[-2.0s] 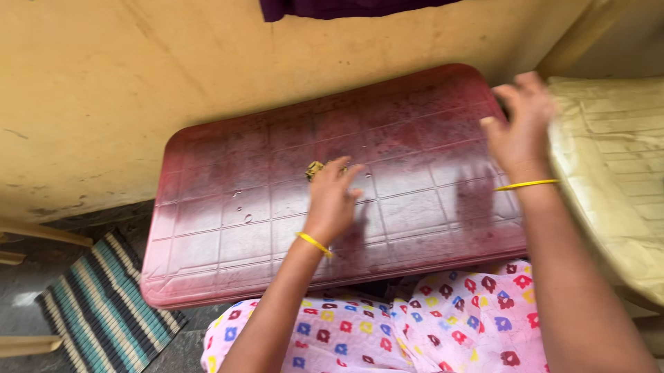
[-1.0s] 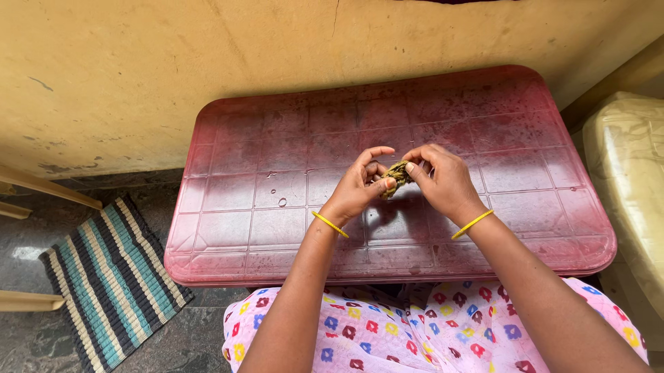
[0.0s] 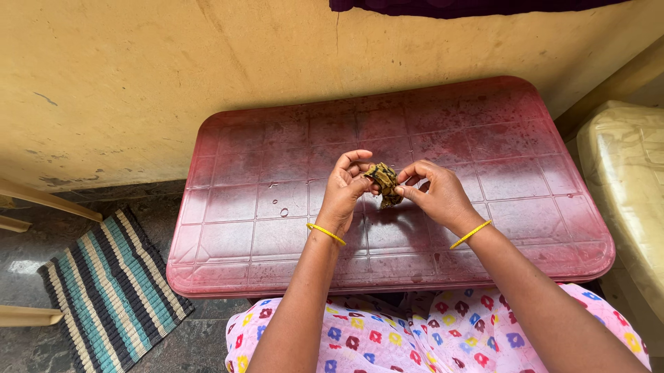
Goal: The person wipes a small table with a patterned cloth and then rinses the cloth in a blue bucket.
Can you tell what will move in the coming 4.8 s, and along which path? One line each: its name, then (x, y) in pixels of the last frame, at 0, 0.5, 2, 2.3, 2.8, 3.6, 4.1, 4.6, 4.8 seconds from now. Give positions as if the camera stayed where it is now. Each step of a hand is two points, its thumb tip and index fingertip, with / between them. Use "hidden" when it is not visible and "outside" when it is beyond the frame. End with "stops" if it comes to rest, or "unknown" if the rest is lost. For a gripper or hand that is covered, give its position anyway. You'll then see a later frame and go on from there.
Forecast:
yellow and black patterned cloth: (385, 182) (397, 175) (439, 175) (416, 178) (354, 173) (390, 158) (430, 177) (425, 183) (411, 183)
left hand: (370, 180)/(369, 154) (380, 178)/(381, 178) (379, 182)/(381, 176) (372, 176)/(371, 171) (303, 163)/(310, 139) (300, 196)/(303, 184) (298, 174)/(295, 160) (333, 184)/(332, 177) (316, 167)/(317, 166)
right hand: (399, 191)/(402, 184) (413, 175)/(413, 174) (501, 148)/(502, 144) (458, 178)/(467, 170) (469, 145)/(474, 144) (457, 157)/(456, 135) (500, 146)/(499, 131) (454, 179)/(456, 168) (434, 184)/(438, 174)

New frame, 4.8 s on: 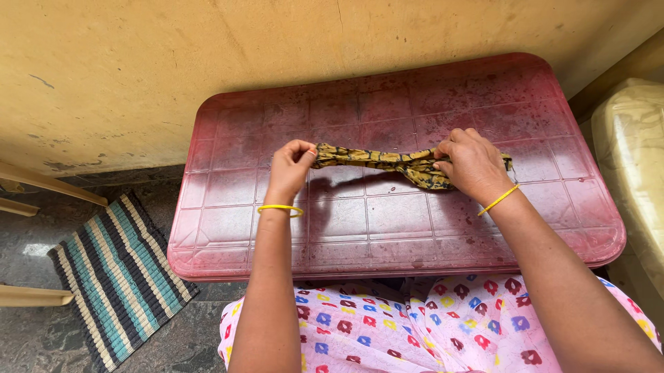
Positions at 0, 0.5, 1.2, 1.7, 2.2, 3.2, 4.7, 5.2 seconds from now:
yellow and black patterned cloth: (411, 166) (394, 180) (422, 181) (425, 182) (398, 172) (405, 175) (408, 119) (416, 130)
left hand: (314, 150)/(315, 149) (322, 170)/(319, 155) (322, 163)/(318, 163) (364, 187)/(359, 187) (337, 150)/(356, 158) (375, 166)/(379, 160) (322, 93)/(333, 83) (336, 68)/(325, 59)
right hand: (435, 166)/(439, 156) (427, 154)/(429, 157) (477, 168)/(474, 154) (450, 166)/(451, 160) (396, 168)/(402, 164) (410, 157)/(408, 159) (504, 98)/(506, 94) (457, 157)/(452, 146)

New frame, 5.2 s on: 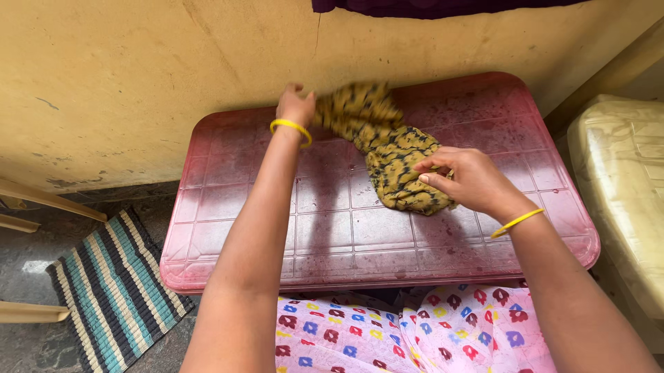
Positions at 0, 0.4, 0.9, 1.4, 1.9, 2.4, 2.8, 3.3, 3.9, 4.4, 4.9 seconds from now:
yellow and black patterned cloth: (392, 148) (384, 154) (305, 186) (338, 195) (273, 209) (385, 207) (363, 186) (402, 167) (440, 178) (453, 152) (434, 161)
left hand: (317, 92)/(306, 84) (358, 158)/(361, 142) (249, 209)/(250, 190) (337, 233)/(336, 225) (191, 222)/(179, 212) (394, 264)/(386, 225) (308, 190)/(300, 173) (370, 222)/(371, 192) (358, 229)/(358, 200) (313, 212)/(312, 188) (295, 215)/(292, 193)
right hand: (427, 174)/(423, 164) (393, 213)/(387, 199) (352, 240)/(329, 232) (401, 194)/(388, 194) (426, 169)/(414, 159) (437, 166)/(428, 159) (436, 177)/(427, 169) (471, 163)/(467, 155) (445, 223)/(450, 222) (514, 138)/(520, 124) (404, 192)/(397, 184)

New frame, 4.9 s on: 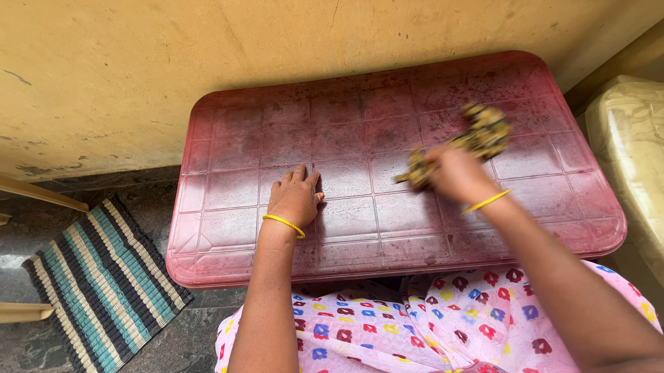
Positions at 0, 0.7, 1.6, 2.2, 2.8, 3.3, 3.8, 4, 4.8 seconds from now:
yellow and black patterned cloth: (469, 141) (488, 114) (214, 168) (474, 195) (427, 124) (379, 171) (203, 216) (356, 200) (357, 119)
left hand: (322, 196)/(317, 173) (327, 198)/(321, 179) (270, 161)/(249, 142) (315, 180)/(307, 158) (471, 166)/(475, 137) (372, 212)/(374, 190) (232, 234)/(230, 210) (369, 231)/(381, 210) (381, 149)/(382, 124)
right hand: (435, 172)/(426, 165) (527, 98)/(531, 102) (243, 203)/(229, 193) (520, 192)/(509, 198) (535, 114)/(534, 102) (520, 125)/(518, 117) (501, 134)/(495, 129) (505, 134)/(498, 128) (506, 137)/(499, 126)

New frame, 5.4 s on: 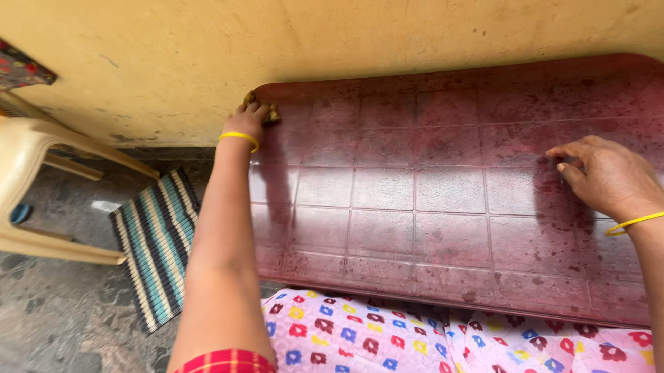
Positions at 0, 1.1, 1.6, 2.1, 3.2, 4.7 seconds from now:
yellow and black patterned cloth: (261, 109) (439, 207) (293, 160) (450, 186) (537, 193) (464, 138)
left hand: (262, 124)/(273, 106) (386, 198)/(397, 178) (302, 171)/(288, 164) (415, 196)/(433, 182) (484, 201)/(493, 194) (388, 207)/(388, 190)
right hand: (563, 170)/(555, 156) (566, 179)/(559, 165) (561, 173)/(554, 163) (565, 173)/(557, 161) (582, 160)/(585, 153) (497, 76)/(497, 54)

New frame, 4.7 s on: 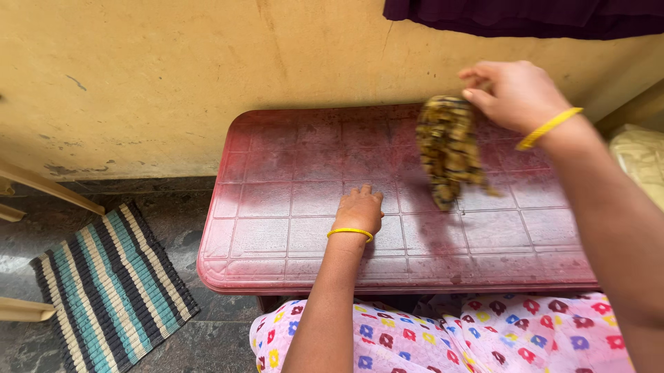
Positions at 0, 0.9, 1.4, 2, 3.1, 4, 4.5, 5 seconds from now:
yellow and black patterned cloth: (448, 148) (505, 103) (571, 197) (358, 203) (494, 150) (361, 166) (338, 263) (544, 243)
left hand: (382, 215)/(378, 200) (381, 213)/(376, 196) (378, 212)/(373, 196) (319, 199)/(313, 190) (305, 199)/(295, 191) (296, 188)/(287, 168) (300, 185)/(293, 162) (358, 188)/(357, 165)
right hand: (473, 101)/(469, 87) (510, 110)/(514, 104) (589, 220)/(589, 201) (364, 231)/(364, 220) (436, 159)/(442, 153) (359, 198)/(356, 191) (390, 263)/(364, 260) (537, 213)/(525, 207)

